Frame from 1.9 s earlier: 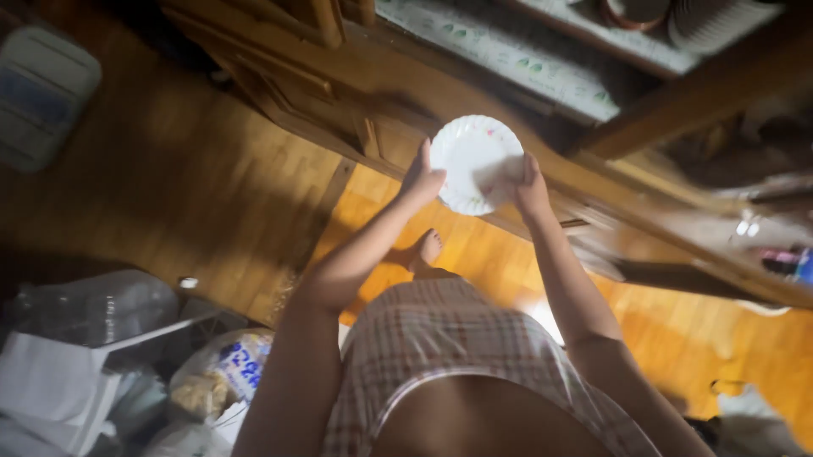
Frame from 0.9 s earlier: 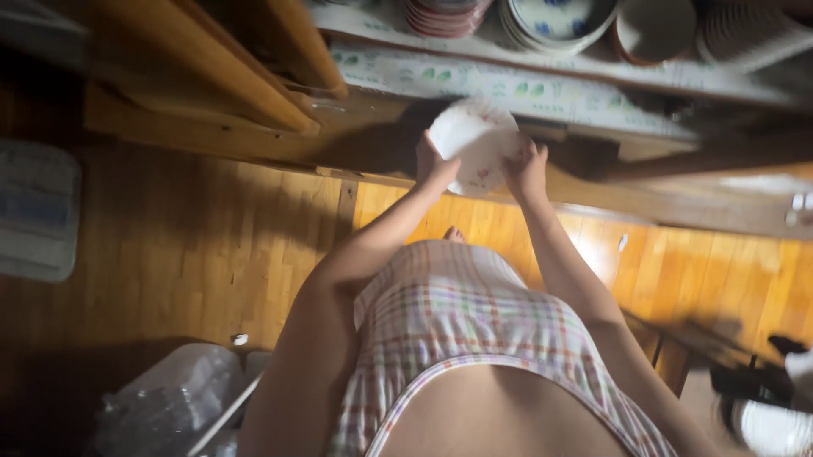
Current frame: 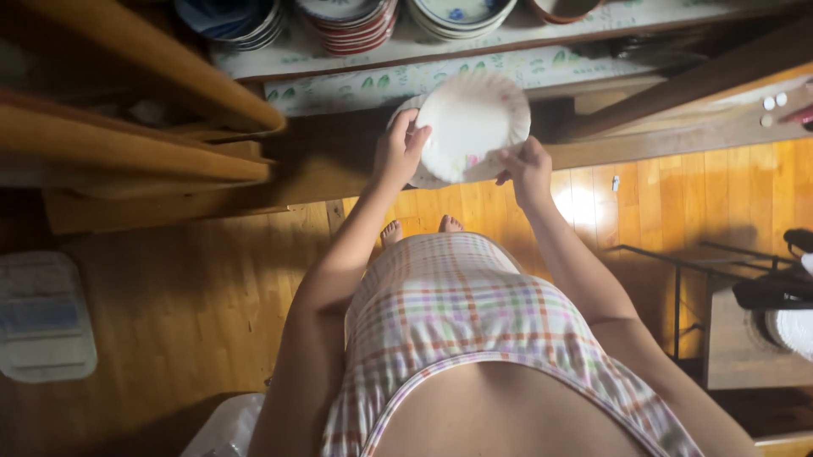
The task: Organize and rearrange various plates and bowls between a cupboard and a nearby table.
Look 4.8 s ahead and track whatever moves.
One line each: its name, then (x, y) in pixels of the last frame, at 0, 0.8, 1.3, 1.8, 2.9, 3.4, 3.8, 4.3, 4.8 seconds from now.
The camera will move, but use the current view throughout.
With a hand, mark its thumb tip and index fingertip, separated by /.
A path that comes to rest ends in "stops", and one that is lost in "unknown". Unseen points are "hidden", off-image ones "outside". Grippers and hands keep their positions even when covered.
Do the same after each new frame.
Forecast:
small white floral plate: (419, 159) (423, 146) (436, 125) (490, 164) hidden hidden hidden hidden hidden
small white floral plate: hidden hidden (467, 175) (467, 175) (414, 130) (387, 208) (404, 138) (502, 84) hidden
small white floral plate: hidden hidden hidden hidden (423, 170) (423, 170) (423, 170) (423, 170) (416, 145)
left hand: (426, 133)/(417, 119) (386, 154)/(374, 149) (397, 144)/(387, 136) (428, 166)/(427, 170) (384, 157)/(371, 153) (388, 230)/(367, 207) (373, 168)/(358, 165) (413, 138)/(397, 124) (386, 146)/(376, 142)
right hand: (504, 148)/(508, 145) (556, 18)/(553, 8) (480, 133)/(479, 111) (532, 147)/(533, 136) (556, 24)/(548, 21) (565, 22)/(552, 19) (499, 106)/(466, 109) (527, 101)/(528, 93) (564, 11)/(553, 12)

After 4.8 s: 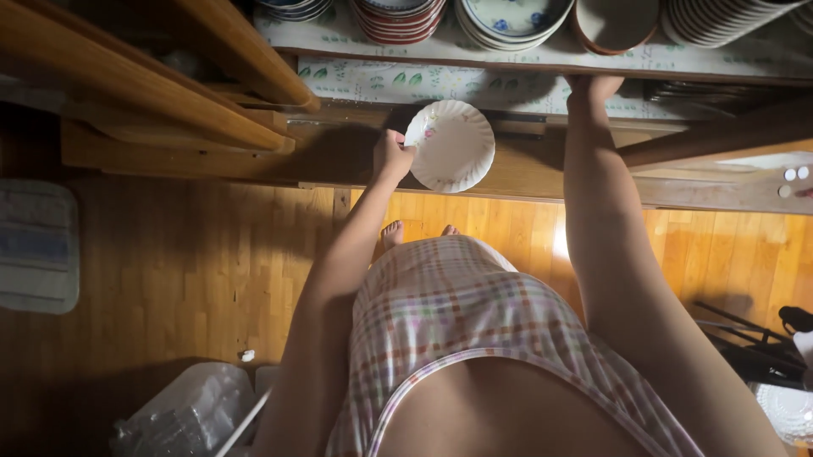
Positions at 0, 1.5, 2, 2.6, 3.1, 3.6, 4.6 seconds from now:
small white floral plate: (450, 146) (524, 152) hidden hidden hidden hidden hidden
small white floral plate: hidden (432, 174) (444, 147) (445, 139) (452, 131) (475, 148) hidden
left hand: (411, 145)/(402, 139) (430, 128)/(422, 123) (413, 153)/(402, 147) (397, 158)/(384, 148) (397, 150)/(386, 143) (422, 151)/(416, 140) (349, 183)/(347, 170)
right hand: (611, 47)/(600, 46) (509, 160)/(512, 156) (585, 65)/(578, 63) (602, 50)/(593, 47) (504, 149)/(493, 128) (505, 168)/(506, 162) (596, 41)/(584, 45)

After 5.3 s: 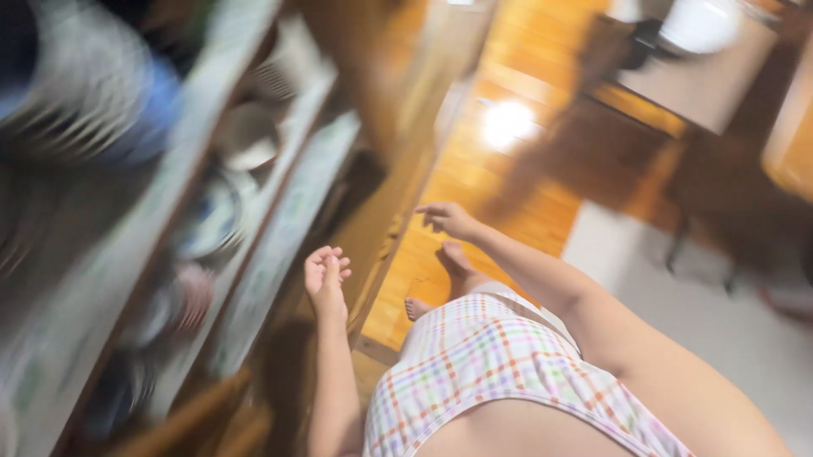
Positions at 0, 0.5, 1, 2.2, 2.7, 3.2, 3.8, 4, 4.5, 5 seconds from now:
clear woven-pattern glass plate: (701, 22) (701, 22) (701, 22) (695, 22) (659, 55) (717, 34) outside (631, 91) (498, 228) (376, 233)
large white floral plate: hidden hidden outside outside (709, 3) outside outside (740, 39) (561, 234) (378, 251)
left hand: (335, 257)/(332, 248) (545, 191)/(545, 183) (661, 131)/(662, 124) (678, 14)/(651, 13) (638, 43)/(626, 36) (687, 13)/outside (709, 19)/outside (651, 135)/(616, 140) (530, 276)/(505, 295) (382, 282)/(363, 299)
right hand: (432, 215)/(419, 208) (665, 213)/(659, 207) (733, 180)/(719, 177) (746, 17)/(745, 32) (687, 61)/(683, 61) (733, 56)/(730, 55) (736, 4)/outside (653, 65)/(630, 55) (501, 177)/(489, 180) (396, 191)/(393, 194)

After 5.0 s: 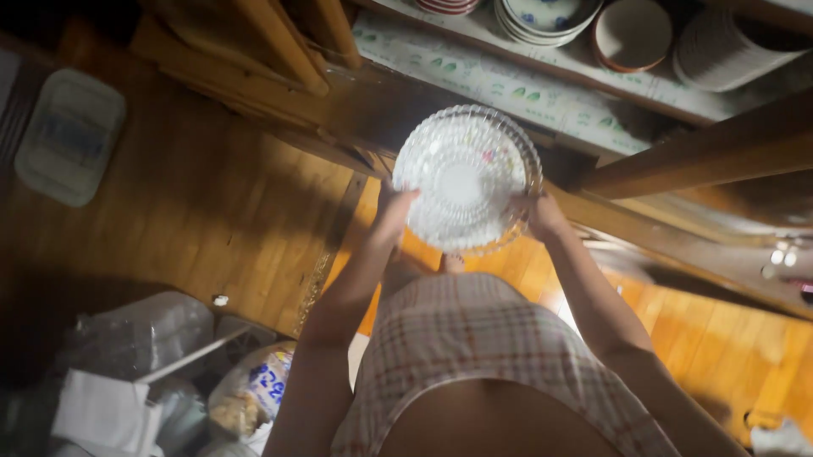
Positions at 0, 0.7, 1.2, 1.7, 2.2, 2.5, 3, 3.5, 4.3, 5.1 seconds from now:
clear woven-pattern glass plate: (466, 182) (479, 132) (472, 134) (461, 110) (499, 84) (496, 82) (457, 89) (452, 133) (444, 74) (383, 114)
large white floral plate: (460, 182) (469, 112) (466, 125) (466, 125) (466, 125) (466, 125) (466, 125) (466, 125) (466, 125) (483, 140)
left hand: (418, 191)/(399, 174) (440, 132)/(431, 106) (421, 125)/(423, 107) (415, 152)/(417, 147) (420, 161)/(430, 142) (412, 165)/(419, 134) (376, 136)/(376, 127) (373, 136)/(379, 110) (369, 157)/(377, 131) (359, 166)/(373, 162)
right hand: (513, 200)/(509, 196) (517, 178)/(524, 170) (525, 173)/(529, 162) (570, 143)/(588, 122) (611, 166)/(613, 121) (615, 170)/(615, 130) (597, 168)/(595, 111) (534, 136)/(572, 101) (537, 121)/(545, 105) (513, 173)/(517, 172)

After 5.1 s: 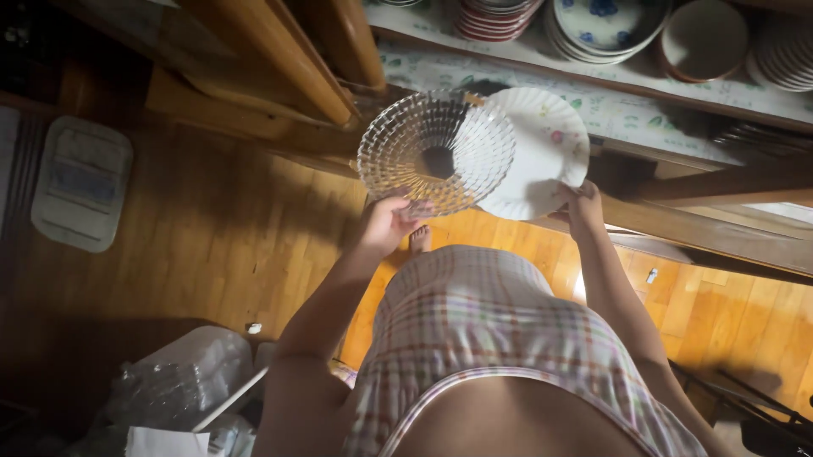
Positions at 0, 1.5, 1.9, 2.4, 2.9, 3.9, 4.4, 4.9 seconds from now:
clear woven-pattern glass plate: (436, 154) (432, 70) (425, 63) stops
large white floral plate: (523, 152) (568, 179) (561, 168) (561, 163) (556, 172) (444, 145) (453, 148) (470, 188)
left hand: (403, 199)/(414, 192) (449, 86)/(449, 87) (501, 172)/(490, 152) (507, 164)/(492, 138) (500, 183)/(485, 149) (403, 161)/(378, 136) (399, 158)/(383, 140) (412, 168)/(398, 158)
right hand: (560, 184)/(562, 181) (607, 209)/(629, 206) (592, 205)/(621, 198) (584, 198)/(603, 198) (583, 210)/(597, 212) (481, 182)/(505, 157) (501, 183)/(514, 169) (558, 187)/(557, 198)

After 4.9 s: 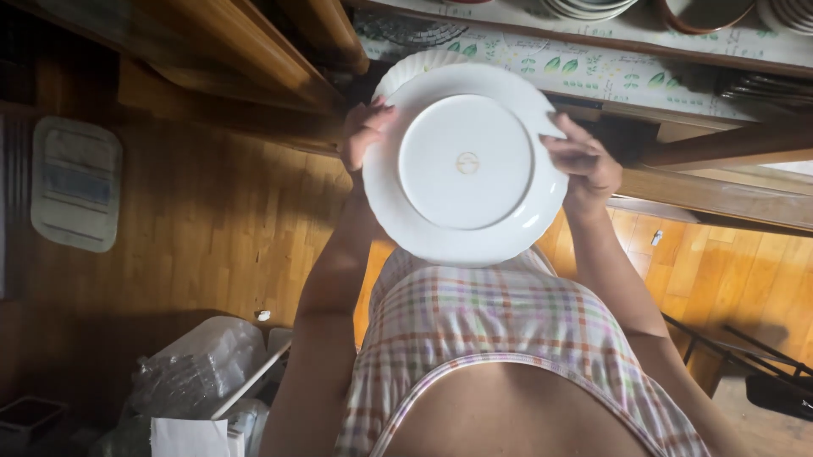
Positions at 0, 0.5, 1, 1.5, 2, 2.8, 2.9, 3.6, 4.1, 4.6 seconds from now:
large white floral plate: (465, 164) (522, 132) (566, 94) (543, 54) (538, 55) (530, 58) (535, 56) (548, 52) stops
large white floral plate: (417, 69) (417, 69) (417, 69) (432, 97) (434, 91) (435, 97) (434, 99) (449, 120) (457, 215) (509, 148)
left hand: (400, 147)/(384, 138) (449, 143)/(436, 138) (399, 143)/(381, 123) (396, 156)/(380, 162) (395, 156)/(379, 164) (390, 157)/(374, 164) (390, 156)/(375, 163) (403, 168)/(402, 156) (387, 154)/(384, 147) (433, 175)/(433, 165)
right hand: (559, 156)/(558, 168) (578, 175)/(585, 160) (595, 137)/(599, 132) (577, 60)/(578, 60) (643, 25)/(627, 25) (596, 52)/(589, 51) (587, 57)/(585, 49) (511, 145)/(514, 136) (549, 142)/(562, 146) (555, 173)/(558, 158)

